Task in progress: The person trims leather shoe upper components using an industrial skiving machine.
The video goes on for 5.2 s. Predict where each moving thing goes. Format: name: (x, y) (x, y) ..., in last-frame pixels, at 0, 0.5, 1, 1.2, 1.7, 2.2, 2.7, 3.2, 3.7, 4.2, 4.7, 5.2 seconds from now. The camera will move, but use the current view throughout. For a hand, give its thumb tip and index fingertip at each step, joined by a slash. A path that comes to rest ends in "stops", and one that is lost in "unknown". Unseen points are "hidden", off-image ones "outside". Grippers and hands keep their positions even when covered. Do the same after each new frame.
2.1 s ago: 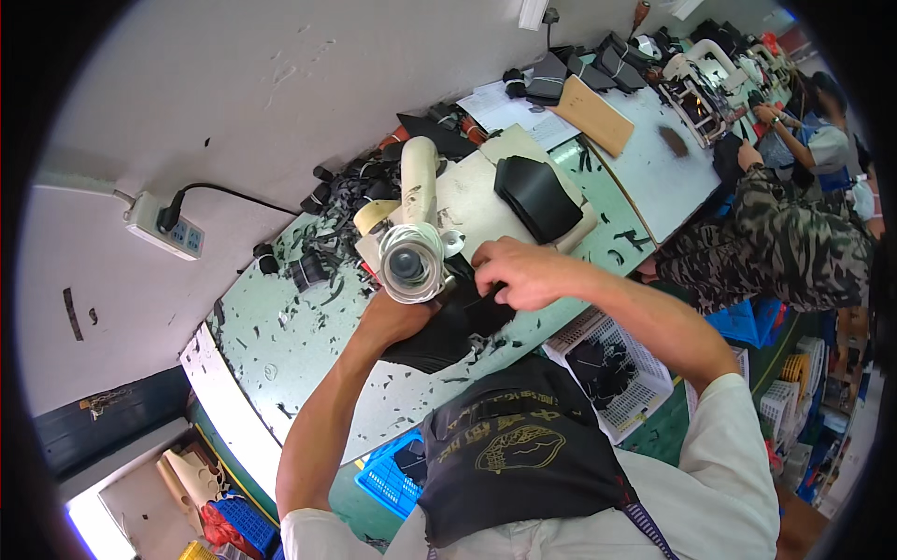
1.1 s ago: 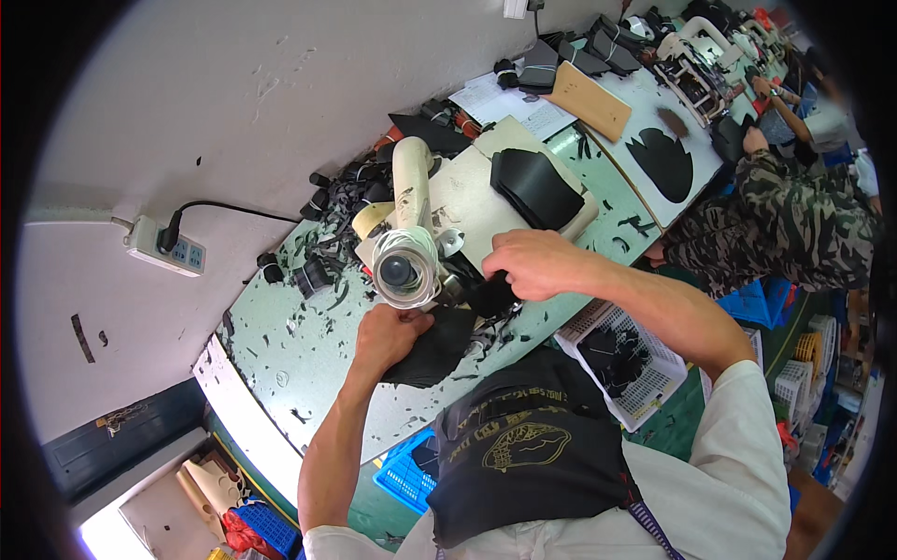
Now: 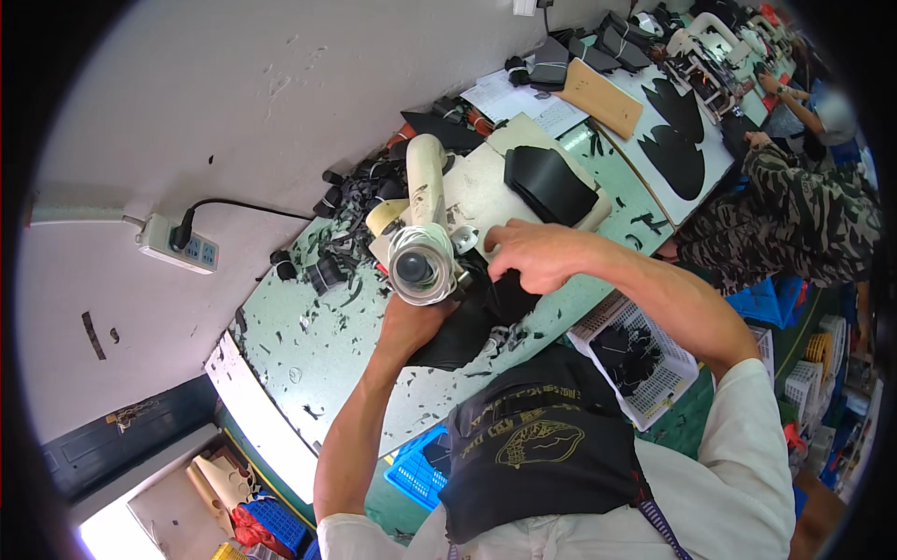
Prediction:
stack of black leather pieces: (460, 333) (461, 332) (462, 332) (451, 343) (454, 341) (494, 298) (534, 293) (523, 340) (448, 466) (428, 430) (418, 435) (471, 462)
left hand: (451, 308)/(443, 287) (451, 298)/(446, 277) (449, 301)/(439, 287) (440, 328)/(437, 309) (441, 323)/(437, 318) (451, 315)/(445, 309) (520, 288)/(523, 267) (522, 346)/(513, 309) (449, 497)/(434, 428) (415, 459)/(437, 416) (408, 475)/(437, 410) (448, 478)/(483, 444)
right hand: (530, 275)/(500, 277) (525, 277)/(490, 277) (526, 280)/(490, 279) (538, 277)/(506, 272) (539, 280)/(501, 275) (544, 293)/(510, 288) (556, 190)/(565, 156) (532, 345)/(540, 288) (481, 354)/(482, 350) (449, 434)/(439, 420) (556, 447)/(519, 406) (474, 407)/(480, 418)

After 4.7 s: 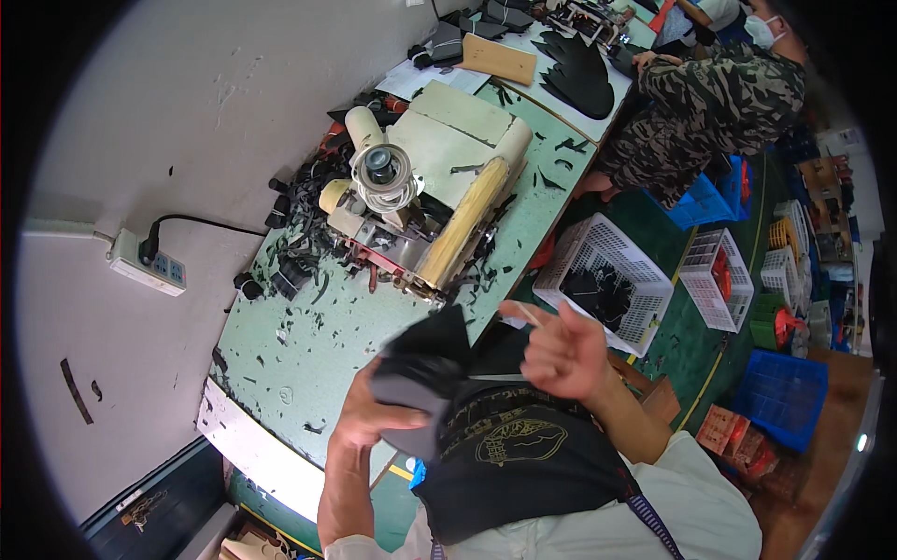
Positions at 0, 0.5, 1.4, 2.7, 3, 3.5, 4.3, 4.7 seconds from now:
stack of black leather pieces: (423, 381) (488, 407) (599, 257) hidden hidden hidden hidden hidden
bundle of dark leather pieces: (447, 43) (447, 43) (447, 43) (515, 175) (473, 247) (440, 361) (370, 358) (380, 353)
left hand: (428, 424)/(434, 353) (472, 430)/(493, 387) (562, 283)/(555, 258) (532, 201)/(494, 189) (490, 281)/(457, 267) (429, 395)/(413, 371) (383, 369)/(369, 370) (407, 367)/(386, 364)
right hand: (564, 329)/(510, 304) (469, 348)/(479, 357) (605, 245)/(616, 241) (530, 178)/(532, 154) (490, 257)/(499, 253) (452, 343)/(451, 343) (452, 323)/(454, 309) (382, 361)/(395, 344)

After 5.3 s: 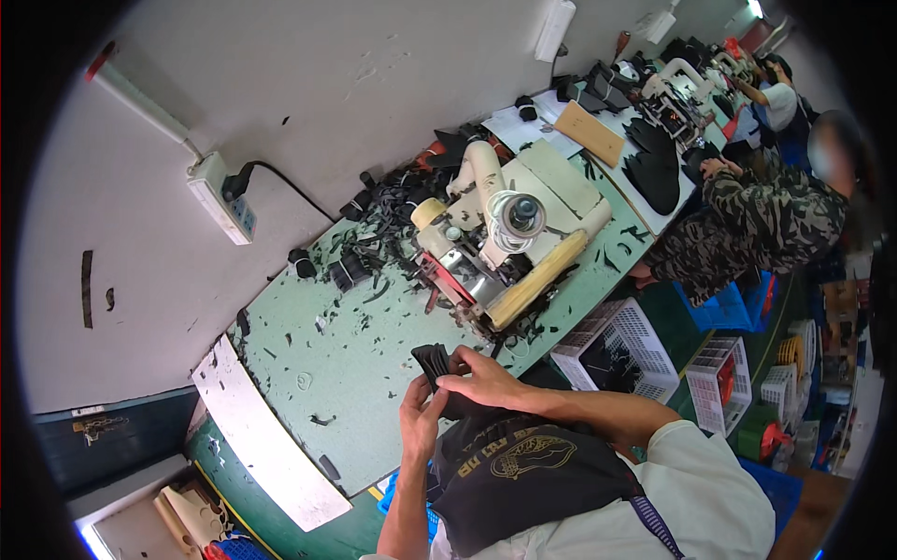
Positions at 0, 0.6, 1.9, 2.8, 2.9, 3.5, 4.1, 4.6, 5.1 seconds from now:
bundle of dark leather pieces: (437, 375) (465, 356) (535, 301) (538, 294) (537, 295) (555, 289) (541, 316) (518, 327) (526, 312)
small stack of black leather pieces: hidden (408, 381) (439, 373) stops
left hand: (442, 389)/(435, 374) (398, 388)/(395, 378) (484, 303)/(473, 303) (473, 315)/(463, 308) (472, 314)/(462, 307) (516, 344)/(498, 323) (486, 317)/(475, 300) (473, 310)/(464, 306) (470, 313)/(464, 305)
right hand: (446, 378)/(453, 362) (479, 345)/(476, 341) (532, 324)/(517, 315) (536, 316)/(524, 300) (535, 317)/(523, 300) (535, 334)/(522, 316) (510, 348)/(501, 353) (500, 345)/(483, 356) (511, 331)/(494, 337)

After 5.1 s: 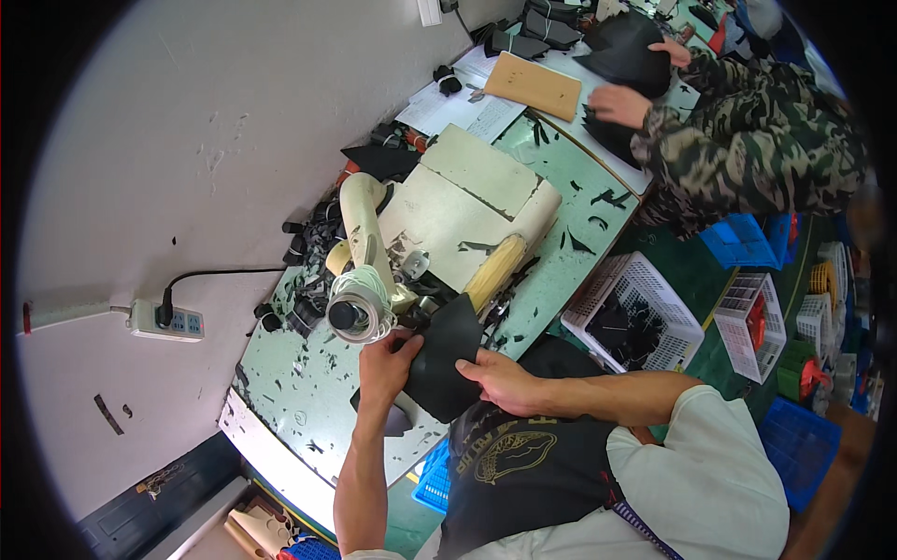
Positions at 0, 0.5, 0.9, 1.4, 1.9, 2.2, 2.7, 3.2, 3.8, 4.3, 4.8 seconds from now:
bundle of dark leather pieces: (446, 360) (449, 358) (452, 356) (490, 390) (429, 370) (432, 353) (433, 350) (435, 350) (476, 238) (481, 203) (481, 203)
small stack of black leather pieces: (385, 416) (385, 416) (385, 416) (385, 416) (385, 416) (385, 416) (385, 416) (385, 416) (382, 407) (404, 402) (447, 371)
left hand: (417, 342)/(413, 331) (415, 336)/(409, 328) (417, 343)/(412, 338) (465, 386)/(462, 356) (420, 353)/(419, 352) (415, 337)/(412, 336) (415, 340)/(411, 329) (416, 339)/(411, 325) (367, 395)/(358, 401) (398, 398)/(389, 383) (419, 342)/(412, 343)
right hand: (457, 359)/(443, 365) (463, 361)/(449, 359) (468, 364)/(457, 353) (497, 383)/(487, 368) (453, 322)/(461, 310) (466, 298)/(446, 277) (481, 300)/(462, 297) (479, 299)/(459, 300) (501, 233)/(486, 217) (429, 416)/(417, 381) (463, 367)/(451, 358)

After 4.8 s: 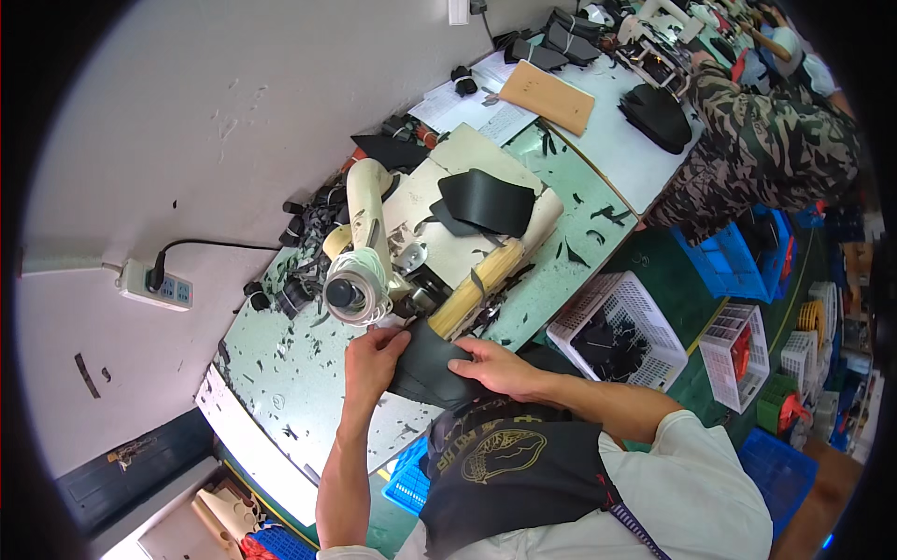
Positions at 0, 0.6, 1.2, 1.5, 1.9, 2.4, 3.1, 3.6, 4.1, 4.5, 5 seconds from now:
small stack of black leather pieces: (432, 367) (441, 343) (445, 336) (450, 346) (445, 355) (452, 331) (454, 324) (451, 316) (461, 341) (416, 361) (409, 356)
left hand: (407, 336)/(399, 336) (409, 329)/(401, 323) (407, 327)/(400, 326) (435, 362)/(418, 331) (414, 360)/(412, 336) (413, 332)/(409, 332) (416, 327)/(413, 323) (407, 333)/(404, 331) (450, 361)/(434, 335) (409, 343)/(399, 344) (404, 342)/(400, 335)
right hand: (448, 364)/(437, 355) (464, 344)/(453, 330) (466, 341)/(458, 327) (458, 370)/(448, 345) (461, 349)/(455, 332) (478, 320)/(479, 313) (491, 317)/(491, 301) (490, 318)/(488, 300) (471, 390)/(467, 376) (467, 320)/(468, 305) (477, 295)/(461, 284)

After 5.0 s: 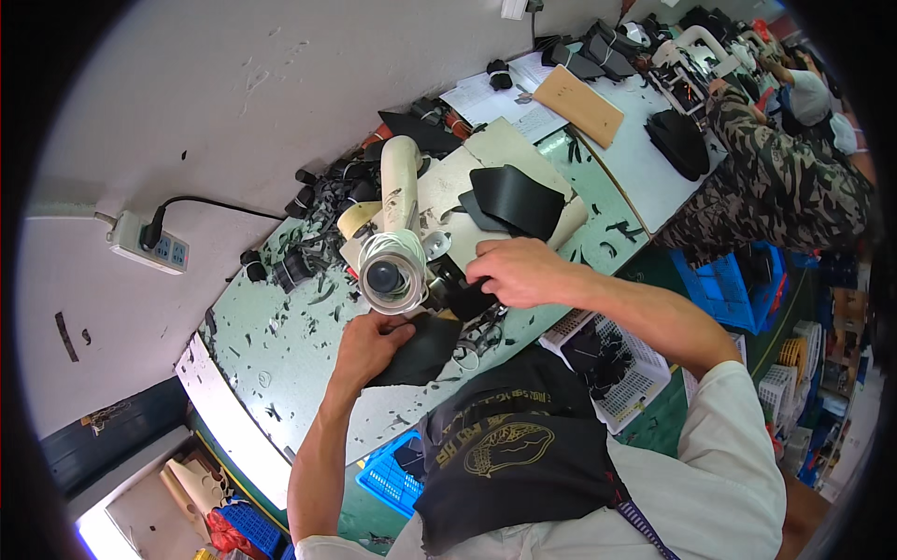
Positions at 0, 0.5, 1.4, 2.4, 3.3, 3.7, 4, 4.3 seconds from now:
bundle of dark leather pieces: (514, 203) (514, 203) (514, 203) (444, 375) (457, 417) (499, 453) (585, 404) (635, 368)
small stack of black leather pieces: (422, 349) (422, 349) (476, 311) hidden hidden hidden hidden hidden
left hand: (411, 332)/(405, 325) (406, 331)/(400, 324) (428, 326)/(433, 328) (430, 385)/(423, 360) (456, 414)/(458, 376) (483, 428)/(499, 406) (571, 410)/(583, 377) (645, 333)/(652, 321)
right hand: (492, 293)/(476, 280) (503, 287)/(483, 286) (511, 306)/(483, 306) (493, 378)/(483, 363) (545, 400)/(511, 387) (521, 408)/(523, 409) (579, 396)/(588, 389) (627, 373)/(631, 379)

